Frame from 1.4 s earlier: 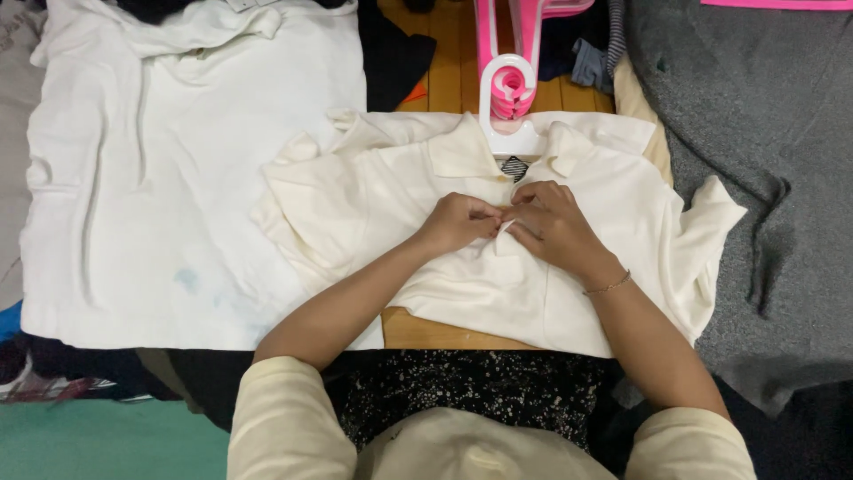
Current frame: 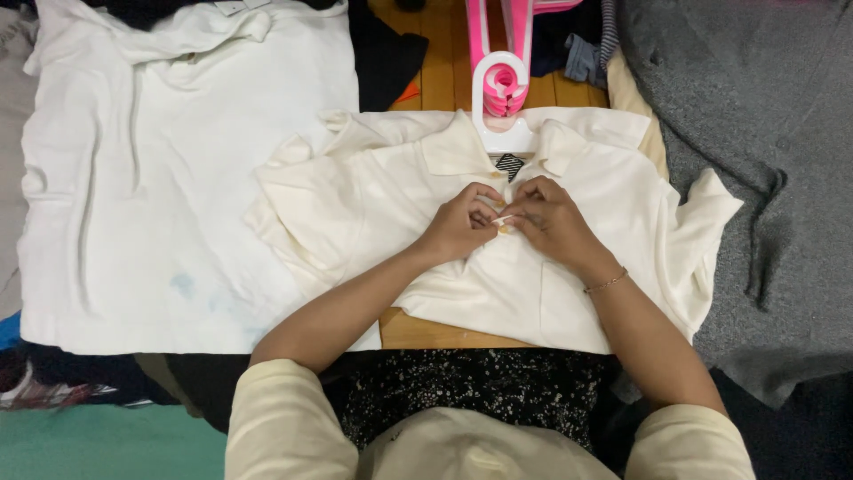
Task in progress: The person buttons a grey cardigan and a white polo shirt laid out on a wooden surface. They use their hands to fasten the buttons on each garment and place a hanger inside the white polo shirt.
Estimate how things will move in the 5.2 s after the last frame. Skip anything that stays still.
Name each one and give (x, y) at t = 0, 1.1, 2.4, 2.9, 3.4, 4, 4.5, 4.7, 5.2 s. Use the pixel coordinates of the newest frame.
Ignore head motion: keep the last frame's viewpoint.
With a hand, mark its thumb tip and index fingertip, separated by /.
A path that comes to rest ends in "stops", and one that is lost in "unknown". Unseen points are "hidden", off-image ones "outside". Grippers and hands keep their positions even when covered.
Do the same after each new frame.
left hand: (496, 229)/(498, 197) (498, 210)/(498, 205) (500, 200)/(505, 185) (508, 205)/(508, 189) (508, 205)/(511, 192) (507, 203)/(505, 191) (499, 169)/(507, 160) (494, 169)/(505, 151) (498, 169)/(497, 141)
right hand: (504, 222)/(503, 213) (512, 198)/(514, 197) (510, 190)/(517, 185) (510, 191)/(518, 186) (516, 192)/(521, 188) (509, 199)/(517, 191) (530, 170)/(527, 165) (534, 160)/(533, 166) (514, 171)/(509, 177)

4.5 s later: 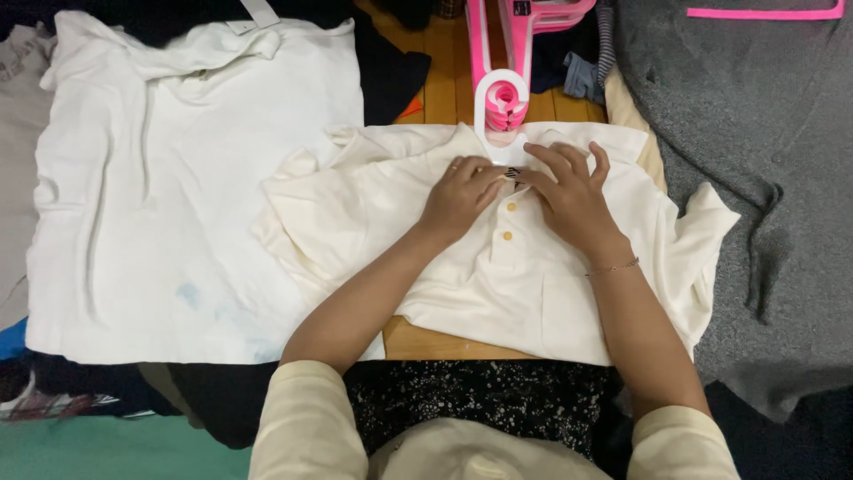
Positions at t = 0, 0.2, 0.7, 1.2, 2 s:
left hand: (500, 183)/(508, 174) (495, 182)/(505, 165) (499, 182)/(498, 155) (508, 188)/(508, 174) (506, 196)/(507, 182)
right hand: (531, 183)/(527, 178) (534, 174)/(533, 179) (515, 184)/(509, 190) (510, 185)/(511, 185) (511, 192)/(514, 188)

